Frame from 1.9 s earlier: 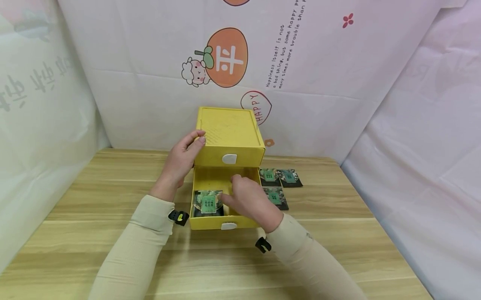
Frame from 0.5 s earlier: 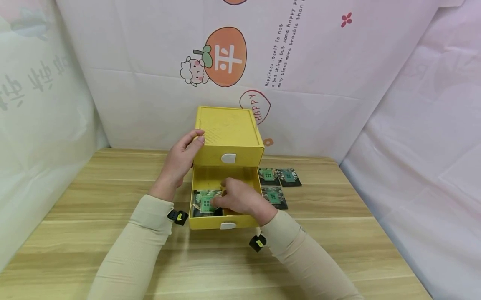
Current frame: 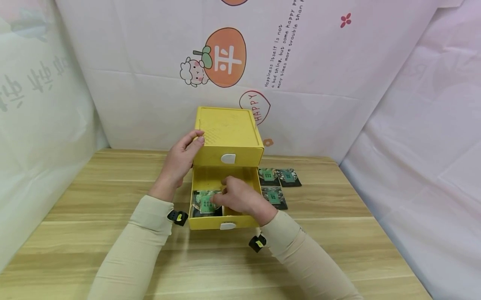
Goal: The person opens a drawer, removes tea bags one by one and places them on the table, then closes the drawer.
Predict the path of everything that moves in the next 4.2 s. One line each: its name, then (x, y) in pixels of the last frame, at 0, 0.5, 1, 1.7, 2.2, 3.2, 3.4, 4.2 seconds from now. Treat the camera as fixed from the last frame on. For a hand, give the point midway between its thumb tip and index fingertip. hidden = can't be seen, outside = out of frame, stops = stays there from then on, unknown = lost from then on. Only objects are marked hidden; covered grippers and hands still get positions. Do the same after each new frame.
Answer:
green and black tea bag: (207, 203) (207, 203) (207, 203) (207, 203) (207, 204) (205, 203) (205, 202) (214, 195)
right hand: (221, 190) (220, 188) (224, 185) (225, 182) (223, 184) (217, 195) (217, 200) (228, 190)

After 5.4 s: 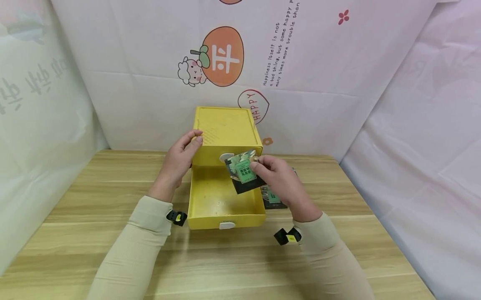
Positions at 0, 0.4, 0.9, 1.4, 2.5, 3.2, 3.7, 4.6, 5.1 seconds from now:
green and black tea bag: (245, 172) (264, 166) (285, 165) (295, 172) (299, 185) (297, 192) (296, 196) stops
right hand: (255, 166) (274, 162) (295, 164) (304, 172) (307, 184) (306, 193) (309, 198) stops

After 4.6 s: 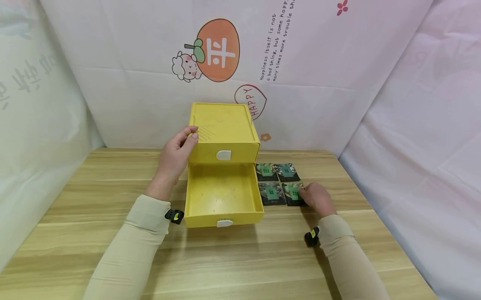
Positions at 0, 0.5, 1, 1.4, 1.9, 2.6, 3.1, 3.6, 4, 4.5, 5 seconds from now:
right hand: (309, 195) (309, 194) (309, 194) (309, 182) (289, 167) (260, 180) (242, 199) (230, 214) (227, 221) (224, 226) (226, 221)

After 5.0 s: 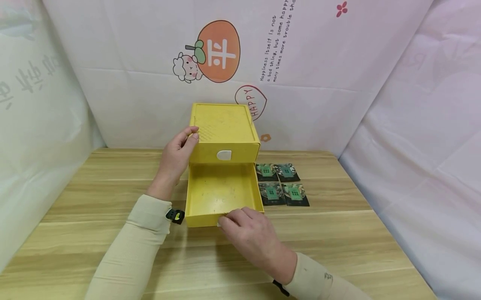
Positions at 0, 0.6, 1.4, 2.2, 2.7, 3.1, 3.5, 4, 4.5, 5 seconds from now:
yellow drawer with white handle: (224, 195) (224, 193) (223, 189) (223, 184) (223, 180) (223, 178) (223, 176) (219, 177) stops
right hand: (226, 221) (229, 214) (229, 205) (227, 196) (227, 189) (227, 183) (226, 179) (222, 177) (223, 177) (223, 173)

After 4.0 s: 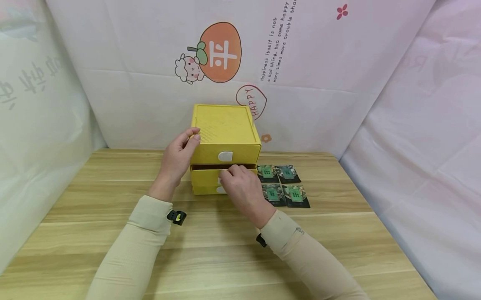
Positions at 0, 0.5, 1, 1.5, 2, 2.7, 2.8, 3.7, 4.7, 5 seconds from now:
right hand: (227, 176) (228, 176) (227, 172) (227, 172) (226, 173) (226, 186) stops

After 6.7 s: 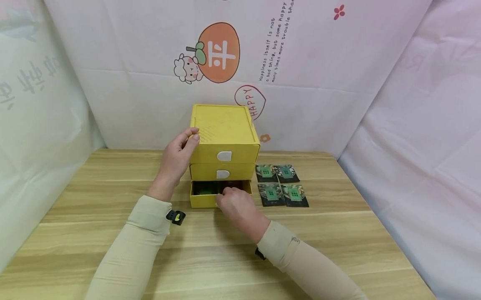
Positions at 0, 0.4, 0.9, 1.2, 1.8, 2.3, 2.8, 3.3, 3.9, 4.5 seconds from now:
yellow drawer with white handle: (221, 194) (221, 197) (221, 198) (221, 200) (221, 203) (222, 206) (222, 208) stops
right hand: (226, 200) (228, 204) (230, 209) (229, 212) (233, 219) (234, 224) (232, 229) (231, 230) (230, 235) (231, 235)

